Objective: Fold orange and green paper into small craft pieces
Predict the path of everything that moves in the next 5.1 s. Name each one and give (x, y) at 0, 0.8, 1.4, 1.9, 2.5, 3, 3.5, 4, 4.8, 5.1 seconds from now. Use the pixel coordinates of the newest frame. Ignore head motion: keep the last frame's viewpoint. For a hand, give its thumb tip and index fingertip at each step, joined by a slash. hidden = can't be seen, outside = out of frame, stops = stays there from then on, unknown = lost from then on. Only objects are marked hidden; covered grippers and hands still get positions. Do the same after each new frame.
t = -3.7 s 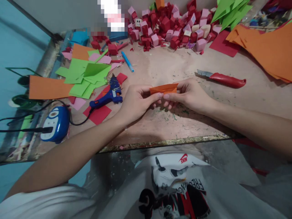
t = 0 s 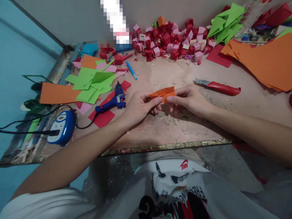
folded orange paper: (163, 94) (163, 100) (166, 94) (164, 96) (165, 95) (164, 97) (164, 98) (164, 97) (162, 97) (162, 99)
left hand: (167, 99)/(163, 105) (163, 99)/(159, 96) (164, 101)/(159, 100) (158, 98)/(159, 99) (162, 97)/(160, 98) (166, 98)/(163, 101) (163, 98)/(159, 102) (159, 97)/(159, 93) (161, 98)/(158, 94) (162, 102)/(161, 91)
right hand: (161, 99)/(168, 107) (163, 105)/(168, 109) (162, 100)/(165, 103) (163, 101)/(165, 102) (163, 97)/(164, 102) (163, 99)/(165, 103) (163, 100)/(164, 99) (166, 98)/(165, 97) (172, 99)/(162, 92) (164, 100)/(160, 95)

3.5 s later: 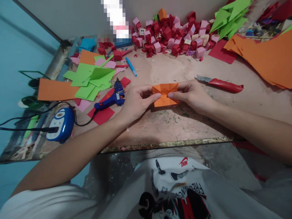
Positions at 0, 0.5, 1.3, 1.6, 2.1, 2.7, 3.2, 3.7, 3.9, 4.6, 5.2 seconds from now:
folded orange paper: (165, 95) (165, 94) (163, 94) (163, 96) (165, 96) (169, 107) (170, 107) (169, 106) (165, 104) (163, 94) (166, 88)
left hand: (164, 95)/(160, 99) (159, 94)/(160, 90) (161, 95)/(159, 90) (163, 99)/(162, 88) (165, 93)/(164, 98) (168, 101)/(166, 106) (167, 100)/(165, 108) (167, 99)/(165, 102) (164, 94)/(161, 99) (159, 90)/(154, 95) (166, 99)/(162, 106)
right hand: (164, 97)/(165, 96) (167, 96)/(166, 94) (173, 97)/(162, 89) (165, 97)/(161, 91) (162, 99)/(167, 103) (161, 101)/(165, 103) (162, 97)/(167, 101) (162, 102)/(166, 107) (161, 102)/(168, 108) (165, 89)/(172, 94) (164, 92)/(167, 96)

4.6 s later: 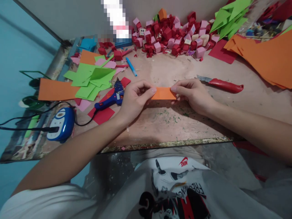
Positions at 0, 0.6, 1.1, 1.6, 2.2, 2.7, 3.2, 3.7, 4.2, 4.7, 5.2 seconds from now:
folded orange paper: (163, 94) (166, 88) (164, 90) (163, 90) (163, 90) (164, 93) (164, 95) (164, 92) (166, 92) stops
left hand: (159, 90)/(154, 95) (166, 99)/(162, 106) (168, 98)/(167, 94) (163, 94)/(164, 98) (161, 92)/(160, 90) (162, 93)/(162, 94) (159, 92)/(161, 90) (160, 88)/(156, 95) (160, 91)/(153, 90) (159, 95)/(160, 93) (160, 96)/(158, 97)
right hand: (165, 89)/(172, 94) (164, 92)/(167, 96) (162, 98)/(168, 99) (164, 94)/(170, 95) (165, 95)/(170, 97) (164, 97)/(166, 97) (169, 95)/(165, 90) (167, 92)/(170, 94) (165, 93)/(167, 96) (161, 95)/(167, 99) (163, 94)/(168, 99)

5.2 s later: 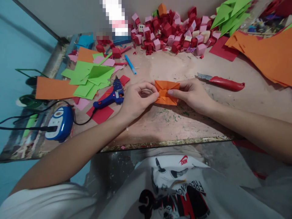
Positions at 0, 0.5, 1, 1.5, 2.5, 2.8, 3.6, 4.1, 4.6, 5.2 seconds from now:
folded orange paper: (166, 92) (166, 93) (167, 90) (165, 90) (158, 81) (160, 84) (161, 83) (164, 84) (163, 89) (164, 95)
left hand: (160, 94)/(158, 96) (161, 94)/(159, 92) (155, 92)/(152, 94) (156, 90)/(150, 83) (156, 82)/(155, 88) (159, 84)/(159, 88) (159, 85)/(156, 87) (160, 85)/(157, 86) (163, 87)/(159, 86) (167, 91)/(161, 90)
right hand: (163, 93)/(168, 98) (161, 91)/(165, 96) (165, 91)/(168, 95) (165, 90)/(170, 94) (169, 87)/(166, 81) (168, 87)/(171, 86) (177, 82)/(182, 82) (173, 84)/(174, 80) (170, 89)/(171, 88) (164, 92)/(168, 93)

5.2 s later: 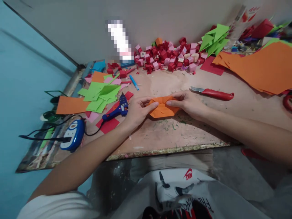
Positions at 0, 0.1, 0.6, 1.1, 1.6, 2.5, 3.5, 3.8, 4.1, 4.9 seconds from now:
folded orange paper: (162, 107) (163, 108) (164, 110) (163, 109) (163, 108) (165, 112) (165, 110) (160, 98) (159, 103) (163, 110)
left hand: (164, 104)/(160, 103) (163, 105)/(160, 103) (162, 106)/(162, 103) (162, 107)/(161, 102) (161, 104)/(156, 106) (161, 104)/(159, 110) (165, 107)/(162, 110) (163, 101)/(157, 101) (160, 101)/(152, 97) (164, 107)/(161, 105)
right hand: (161, 105)/(166, 105) (161, 106)/(165, 105) (166, 105)/(163, 103) (162, 105)/(163, 108) (164, 102)/(167, 107) (162, 107)/(167, 111) (162, 99)/(166, 102) (163, 104)/(166, 107) (164, 107)/(167, 112) (162, 108)/(164, 105)

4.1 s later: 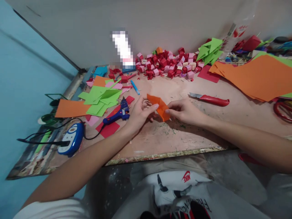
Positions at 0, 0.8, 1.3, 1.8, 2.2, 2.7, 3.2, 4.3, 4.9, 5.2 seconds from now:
folded orange paper: (160, 108) (164, 114) (164, 116) (165, 117) (164, 114) (162, 113) (159, 112) (162, 106) stops
left hand: (161, 106)/(153, 101) (164, 112)/(161, 110) (163, 114)/(161, 111) (160, 114)/(164, 112) (162, 111)/(160, 112) (159, 106)/(157, 110) (157, 105)/(154, 107) (162, 109)/(157, 111) (158, 108)/(153, 108) (162, 111)/(159, 112)
right hand: (165, 111)/(168, 116) (163, 112)/(164, 110) (163, 113)/(163, 114) (163, 113)/(162, 114) (163, 113)/(164, 111) (162, 112)/(166, 114) (162, 113)/(167, 117) (166, 109)/(162, 107) stops

